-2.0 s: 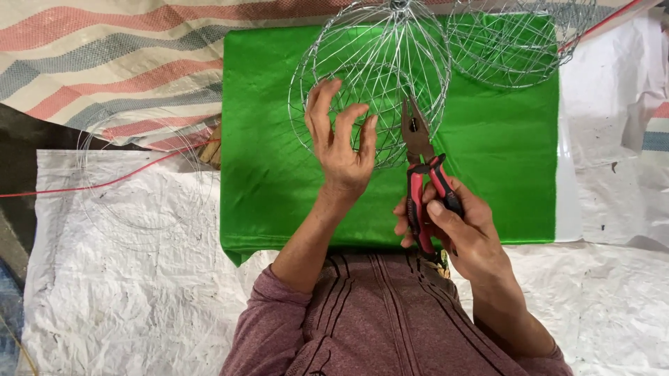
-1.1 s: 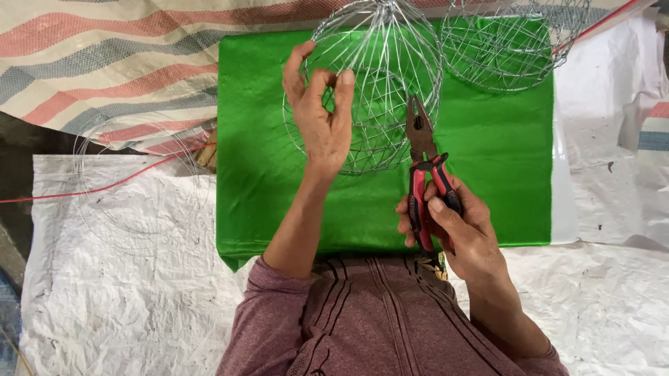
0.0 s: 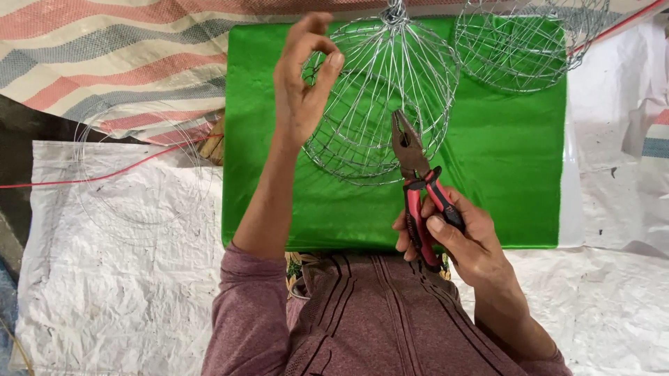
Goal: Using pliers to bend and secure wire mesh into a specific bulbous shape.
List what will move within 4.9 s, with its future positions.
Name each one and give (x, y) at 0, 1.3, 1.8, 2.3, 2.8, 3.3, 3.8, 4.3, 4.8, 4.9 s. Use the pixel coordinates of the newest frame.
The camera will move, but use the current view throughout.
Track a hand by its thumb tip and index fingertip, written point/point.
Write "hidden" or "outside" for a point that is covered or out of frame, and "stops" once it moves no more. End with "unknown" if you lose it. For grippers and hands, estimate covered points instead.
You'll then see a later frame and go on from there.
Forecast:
red and black pliers: (419, 182) (398, 175) (400, 172) (409, 172) (381, 175) (372, 166) (385, 167) (387, 181) (459, 178) (460, 179)
left hand: (339, 58)/(335, 63) (364, 125)/(363, 137) (360, 124)/(363, 140) (354, 127)/(359, 128) (346, 110)/(354, 116) (343, 109)/(351, 125) (343, 112)/(354, 134) (345, 111)/(357, 129) (322, 88)/(329, 86) (321, 83)/(320, 65)
right hand: (430, 222)/(422, 213) (426, 205)/(406, 203) (431, 193)/(414, 200) (423, 211)/(411, 207) (406, 210)/(386, 204) (395, 195)/(374, 191) (414, 186)/(389, 190) (409, 219)/(392, 214) (464, 225)/(445, 206) (467, 224)/(448, 202)

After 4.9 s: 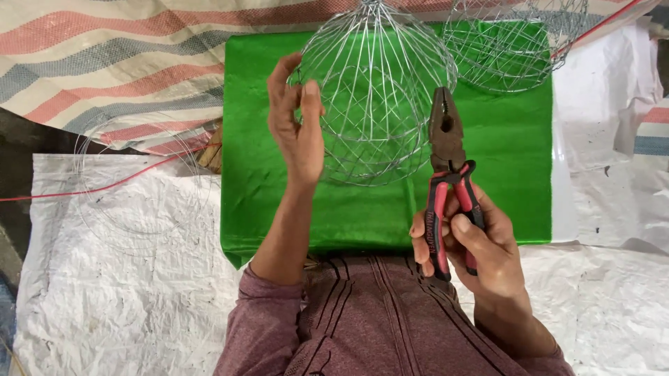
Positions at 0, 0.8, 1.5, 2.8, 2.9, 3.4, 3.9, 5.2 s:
red and black pliers: (451, 176) (377, 163) (363, 145) (412, 152) (426, 151) (418, 181) (444, 174) (442, 156)
bulbous wire basket: (374, 95) (382, 96) (381, 94) (383, 95) (385, 95) (389, 96) (388, 93) (377, 97)
left hand: (315, 89)/(314, 73) (338, 89)/(340, 94) (344, 96)/(346, 115) (351, 100)/(349, 117) (354, 101)/(354, 110) (360, 95)/(358, 90) (383, 78)/(347, 42) (389, 84)/(354, 43)
right hand: (458, 220)/(439, 199) (392, 197)/(376, 192) (380, 172)/(359, 170) (420, 200)/(402, 182) (437, 199)/(423, 176) (436, 216)/(419, 204) (445, 212)/(435, 197) (449, 189)/(441, 179)

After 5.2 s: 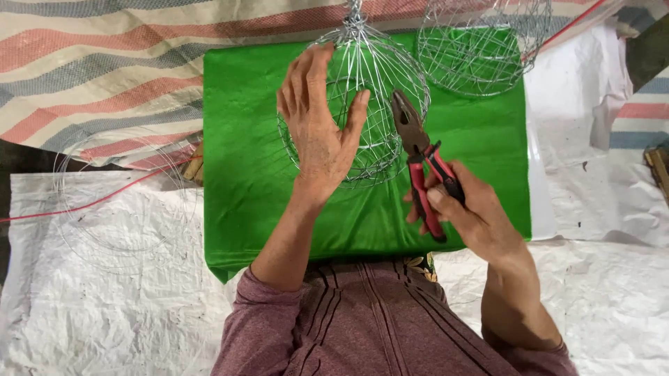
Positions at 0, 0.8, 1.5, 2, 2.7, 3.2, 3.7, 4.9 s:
red and black pliers: (423, 160) (394, 188) (391, 180) (395, 177) (393, 172) (403, 177) (385, 158) (444, 172)
left hand: (367, 91)/(328, 52) (342, 124)/(316, 112) (352, 135)/(345, 135) (364, 136)/(348, 146) (368, 137)/(345, 149) (356, 134)/(348, 137) (349, 129)/(346, 142) (338, 121)/(347, 129)
right hand: (432, 193)/(424, 183) (410, 221)/(395, 211) (410, 215)/(395, 204) (420, 205)/(389, 181) (415, 194)/(397, 196) (427, 205)/(393, 183) (416, 184)/(387, 172) (469, 204)/(448, 196)

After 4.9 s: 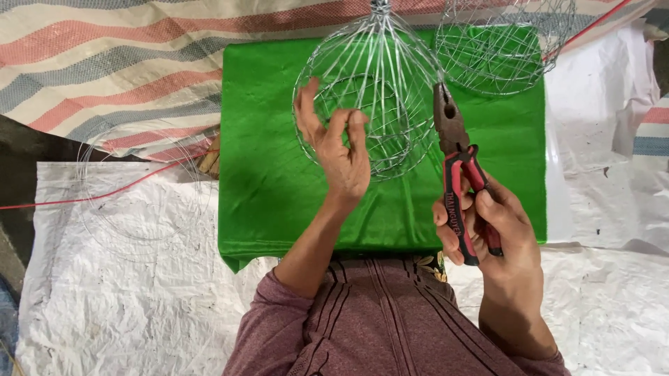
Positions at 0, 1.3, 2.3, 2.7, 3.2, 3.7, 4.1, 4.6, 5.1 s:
red and black pliers: (460, 165) (459, 176) (405, 193) (396, 189) (398, 176) (403, 170) (406, 169) (394, 180) (394, 167)
bulbous wire basket: (369, 96) (367, 99) (357, 96) (354, 97) stops
left hand: (355, 110)/(364, 119) (310, 48)/(306, 84) (353, 135)/(347, 133) (356, 135)/(354, 135) (356, 135)/(353, 140) (351, 138)/(351, 151) (351, 139)/(350, 156) (348, 136)/(353, 140) (352, 139)/(354, 143)
right hand: (484, 197)/(463, 190) (469, 215)/(457, 198) (423, 223)/(410, 214) (413, 216)/(400, 210) (430, 200)/(412, 198) (436, 181)/(413, 187) (434, 174)/(405, 181) (426, 205)/(406, 204) (426, 179)/(401, 184)

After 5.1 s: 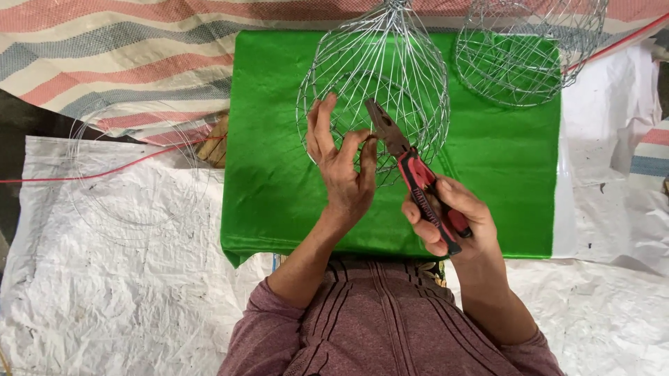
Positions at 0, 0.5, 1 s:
red and black pliers: (411, 167) (412, 165) (432, 197)
left hand: (371, 136)/(372, 139) (371, 135)/(375, 139) (353, 125)/(363, 130)
right hand: (442, 181)/(416, 184) (443, 176)/(413, 182) (453, 230)/(432, 225)

